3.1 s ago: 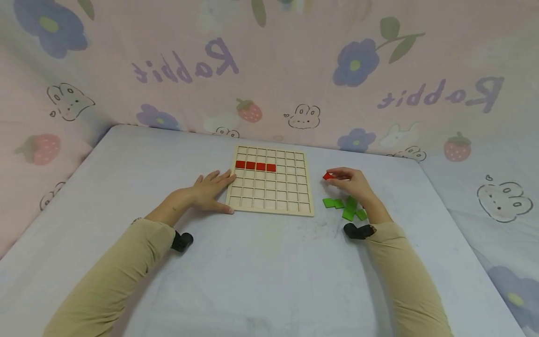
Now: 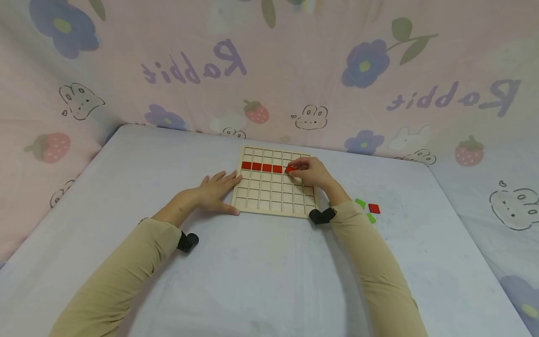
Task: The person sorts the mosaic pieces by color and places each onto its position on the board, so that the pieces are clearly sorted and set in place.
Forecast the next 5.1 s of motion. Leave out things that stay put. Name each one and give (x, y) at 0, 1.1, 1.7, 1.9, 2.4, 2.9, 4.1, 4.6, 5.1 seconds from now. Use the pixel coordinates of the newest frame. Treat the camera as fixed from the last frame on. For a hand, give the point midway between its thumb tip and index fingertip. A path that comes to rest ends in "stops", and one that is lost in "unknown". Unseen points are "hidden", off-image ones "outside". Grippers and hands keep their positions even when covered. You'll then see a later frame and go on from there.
right hand: (292, 169) (292, 169) (294, 169) (297, 169) (305, 170) (315, 174) (341, 182) (351, 185) (363, 189)

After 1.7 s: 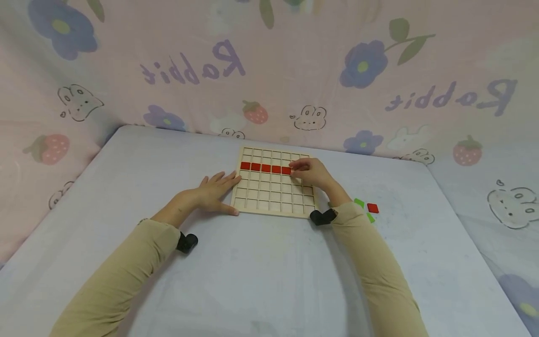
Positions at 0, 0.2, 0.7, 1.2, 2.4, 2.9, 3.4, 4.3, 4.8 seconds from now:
right hand: (293, 170) (297, 169) (304, 170) (315, 174) (340, 182) (350, 185) (362, 189) (371, 197) (375, 205)

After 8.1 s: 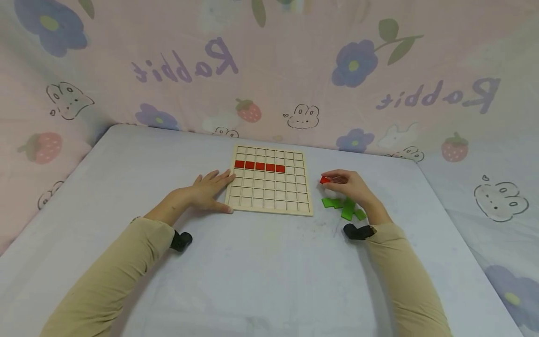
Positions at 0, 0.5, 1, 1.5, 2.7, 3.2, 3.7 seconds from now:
red square mosaic tile: (325, 181) (317, 178) (308, 175) (303, 171) (291, 169) stops
right hand: (327, 181) (319, 178) (309, 175) (304, 172) (292, 168) stops

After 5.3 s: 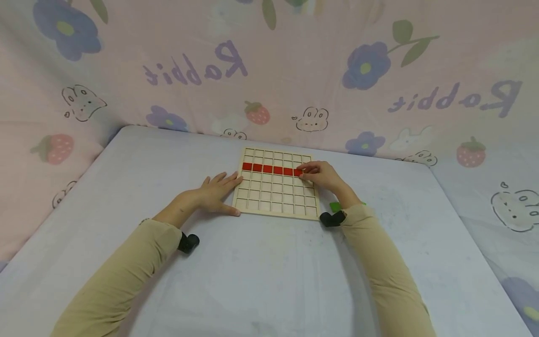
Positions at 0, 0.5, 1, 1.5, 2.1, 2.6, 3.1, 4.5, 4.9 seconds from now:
right hand: (302, 172) (308, 172) (318, 176) (323, 182) (330, 188) (334, 196) (336, 203) (336, 203) (336, 199)

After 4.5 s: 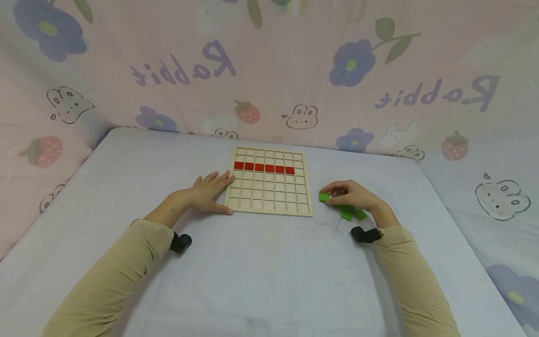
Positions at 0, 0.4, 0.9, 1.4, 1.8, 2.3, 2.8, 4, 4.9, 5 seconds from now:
green square mosaic tile: (324, 198) (324, 194) (318, 189) (307, 185) (298, 181) (287, 178) (280, 176) (258, 171) (245, 173) (243, 172)
right hand: (327, 199) (327, 195) (321, 189) (310, 185) (301, 182) (290, 178) (283, 177) (260, 173) (246, 173) (244, 173)

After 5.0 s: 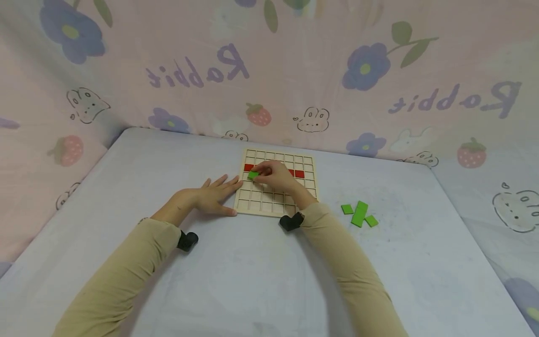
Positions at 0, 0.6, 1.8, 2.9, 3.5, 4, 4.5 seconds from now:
right hand: (254, 176) (251, 175) (252, 175) (268, 175) (277, 176) (285, 176) (291, 177)

